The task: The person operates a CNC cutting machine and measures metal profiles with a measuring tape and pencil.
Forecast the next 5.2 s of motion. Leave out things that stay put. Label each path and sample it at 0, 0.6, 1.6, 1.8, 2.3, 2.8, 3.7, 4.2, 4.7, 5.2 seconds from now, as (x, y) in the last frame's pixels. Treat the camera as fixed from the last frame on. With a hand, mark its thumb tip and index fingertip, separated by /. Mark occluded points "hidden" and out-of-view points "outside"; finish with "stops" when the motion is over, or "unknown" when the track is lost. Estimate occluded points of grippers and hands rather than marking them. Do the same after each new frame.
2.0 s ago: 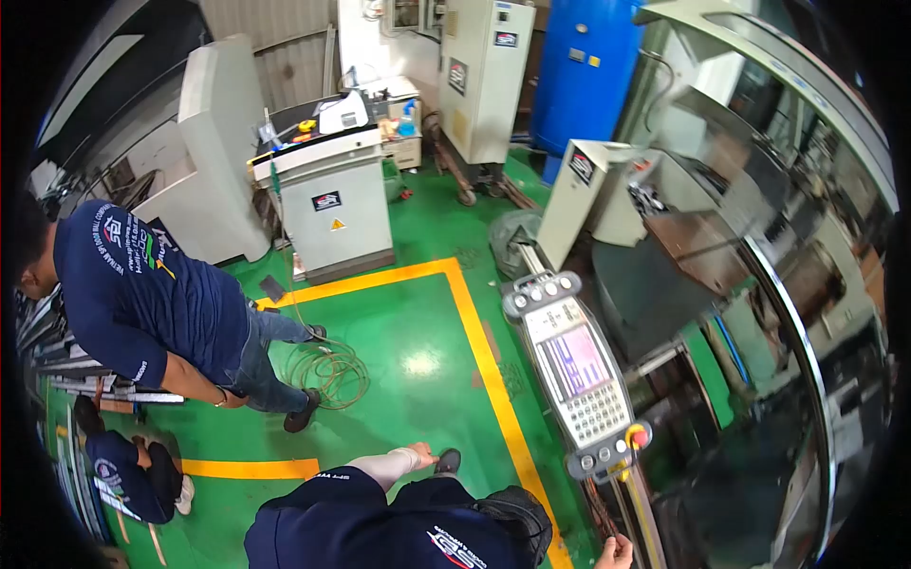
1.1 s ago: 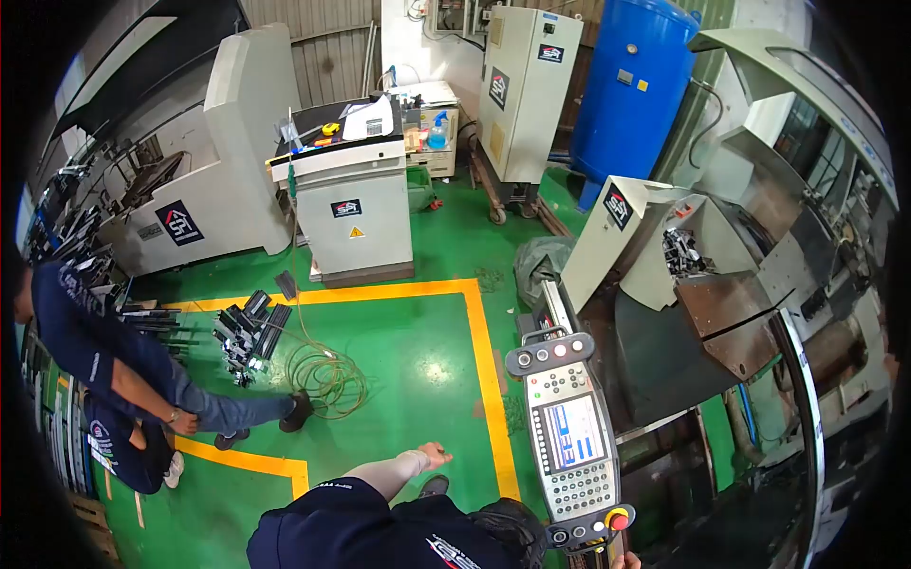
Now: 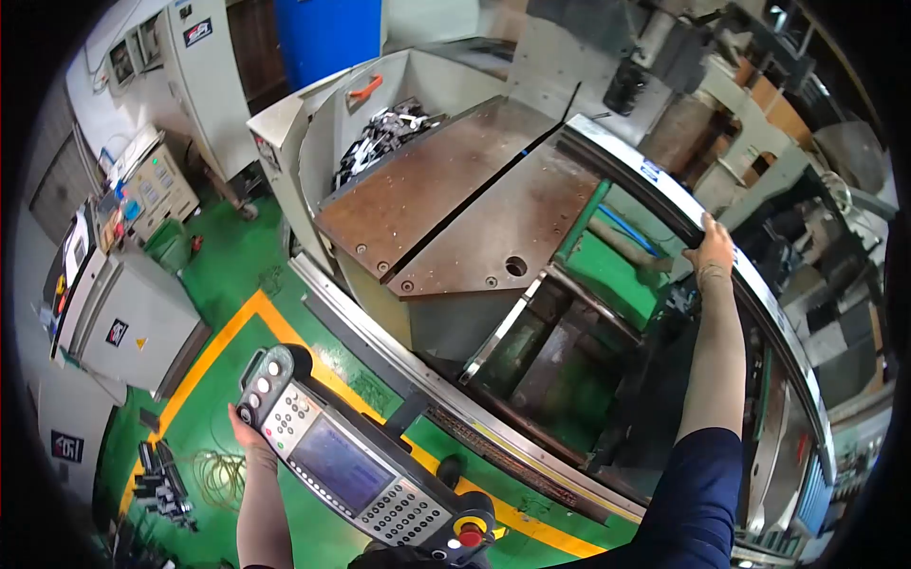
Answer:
left hand: (229, 405)/(246, 396) (268, 479)/(292, 480) outside outside outside outside (242, 411)/(257, 398) stops
right hand: (689, 254)/(707, 215) (534, 526)/(537, 517) outside outside outside outside (704, 266)/(718, 223) (701, 259)/(711, 217) stops

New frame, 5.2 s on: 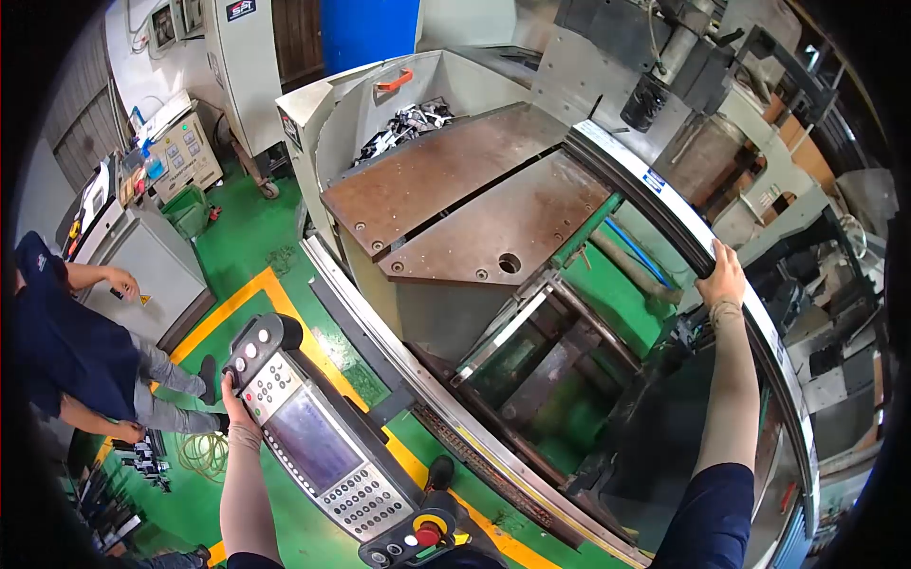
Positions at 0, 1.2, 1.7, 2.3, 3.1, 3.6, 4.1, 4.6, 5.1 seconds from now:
long black metal profile with white film: (759, 313) (768, 313) (763, 307) (734, 307) stops
right hand: (704, 280)/(717, 240) (703, 277)/(718, 240) (699, 278)/(717, 243) (717, 262)/(748, 241) (607, 463)/(623, 455) outside (374, 560)/(393, 558) (376, 561)/(396, 558) (375, 552)/(385, 546)

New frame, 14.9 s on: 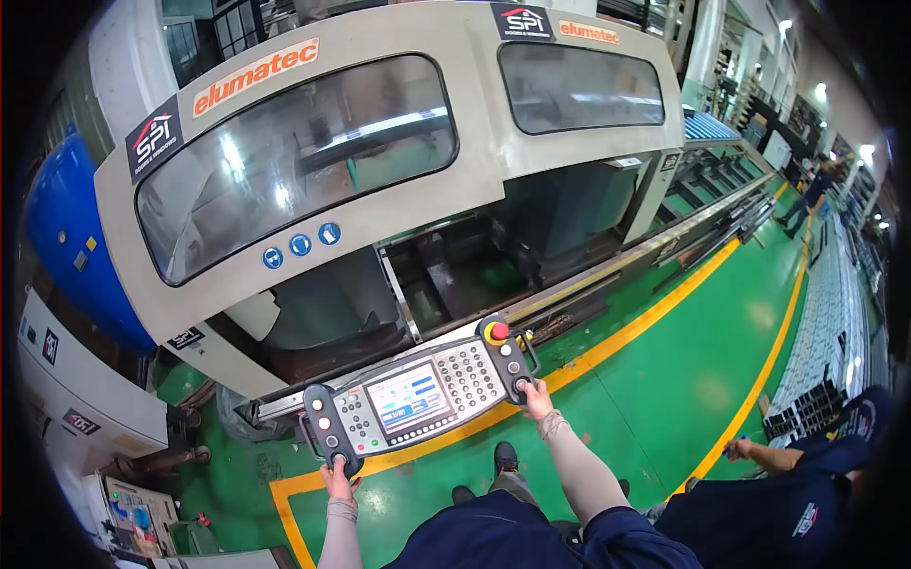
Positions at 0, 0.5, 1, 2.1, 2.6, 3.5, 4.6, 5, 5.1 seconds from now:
yellow tape measure: hidden hidden hidden hidden hidden hidden (308, 483) (238, 500) (232, 502)
left hand: (340, 458)/(333, 459) (340, 458)/(335, 461) (340, 458)/(335, 461) (338, 458)/(335, 459) (339, 457)/(335, 459) (372, 494)/(373, 502) outside unknown
right hand: (521, 383)/(530, 379) (521, 383)/(529, 379) (521, 383)/(528, 379) (526, 393)/(540, 383) (673, 381)/(714, 388) (519, 326)/(511, 337) (282, 479)/(286, 478) (234, 504)/(239, 497) (230, 507)/(234, 498)

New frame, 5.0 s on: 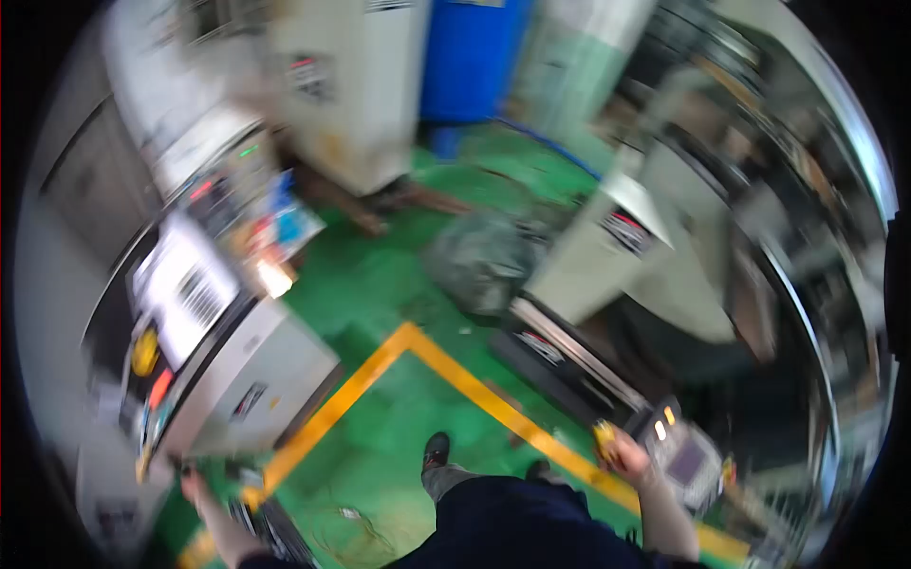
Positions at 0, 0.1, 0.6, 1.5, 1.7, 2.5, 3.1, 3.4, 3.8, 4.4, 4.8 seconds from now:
green air blow gun: (186, 471) (176, 466) (434, 418) (752, 261) (747, 256) (799, 316) (821, 416) (827, 420) (828, 424) (798, 469) (720, 482)
yellow tape measure: (605, 440) (598, 435) (638, 497) (580, 567) (545, 560) outside outside outside outside (757, 563) (804, 547)
left hand: (193, 459)/(190, 465) (192, 460)/(187, 467) (462, 405)/(450, 390) (752, 261)/(746, 264) (746, 254)/(739, 260) (792, 311)/(788, 298) (814, 417)/(816, 406) (822, 415)/(823, 406) (824, 424)/(825, 413) (787, 468)/(782, 467) (723, 454)/(719, 445)
right hand: (607, 443)/(595, 431) (599, 441)/(590, 429) (654, 505)/(648, 496) (580, 557)/outside (550, 549)/(544, 567) (585, 562)/outside outside outside outside (752, 565)/(763, 563) unknown

